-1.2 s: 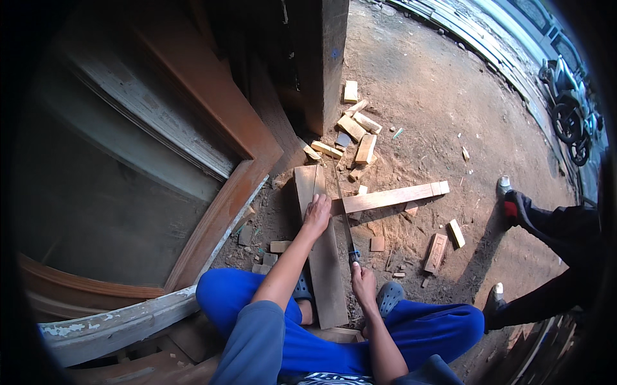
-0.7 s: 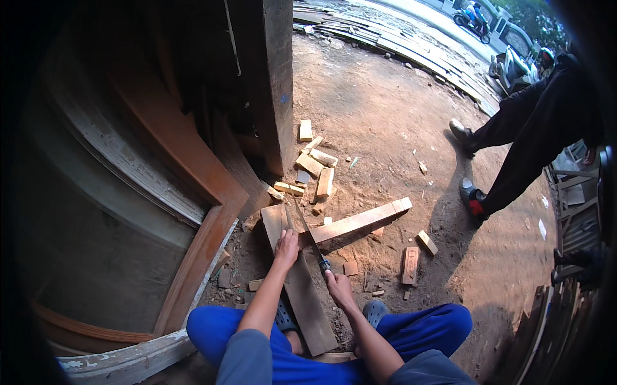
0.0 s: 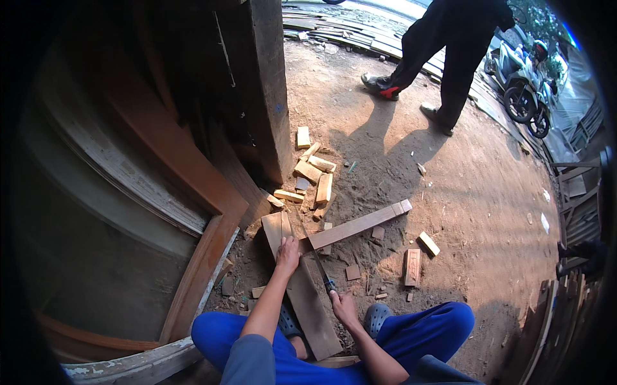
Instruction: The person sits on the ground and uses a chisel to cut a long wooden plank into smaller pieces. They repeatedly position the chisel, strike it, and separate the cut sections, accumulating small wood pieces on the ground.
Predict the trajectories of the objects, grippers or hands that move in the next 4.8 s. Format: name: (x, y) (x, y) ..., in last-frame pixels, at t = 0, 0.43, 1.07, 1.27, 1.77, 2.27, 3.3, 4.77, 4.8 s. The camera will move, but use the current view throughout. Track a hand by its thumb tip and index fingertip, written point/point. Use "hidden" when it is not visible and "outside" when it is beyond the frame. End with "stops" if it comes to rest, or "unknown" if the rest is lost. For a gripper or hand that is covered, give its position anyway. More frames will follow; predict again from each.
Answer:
hand saw with black and blue handle: (320, 265) (314, 252) (314, 250) (316, 264) (314, 260) (338, 224) (330, 283) (318, 261) (320, 263)
left hand: (299, 253)/(296, 242) (296, 255)/(293, 244) (298, 256)/(295, 244) (296, 255)/(294, 246) (297, 257)/(296, 248) (299, 256)/(295, 243) (300, 283)/(290, 272) (300, 256)/(294, 248) (300, 257)/(294, 249)
right hand: (331, 290)/(337, 302) (328, 278)/(334, 294) (329, 280)/(334, 295) (328, 288)/(332, 303) (327, 288)/(332, 302) (346, 262)/(347, 271) (330, 301)/(340, 300) (337, 292)/(343, 305) (337, 292)/(343, 304)

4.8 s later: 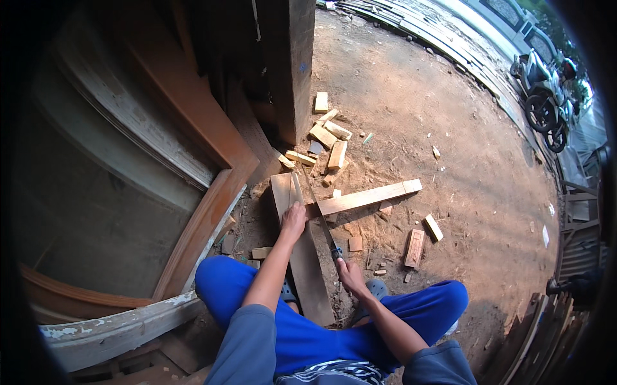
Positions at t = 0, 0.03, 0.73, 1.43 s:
right hand: (339, 258)/(343, 273) (339, 258)/(343, 273) (332, 246)/(335, 262) (334, 256)/(339, 275)

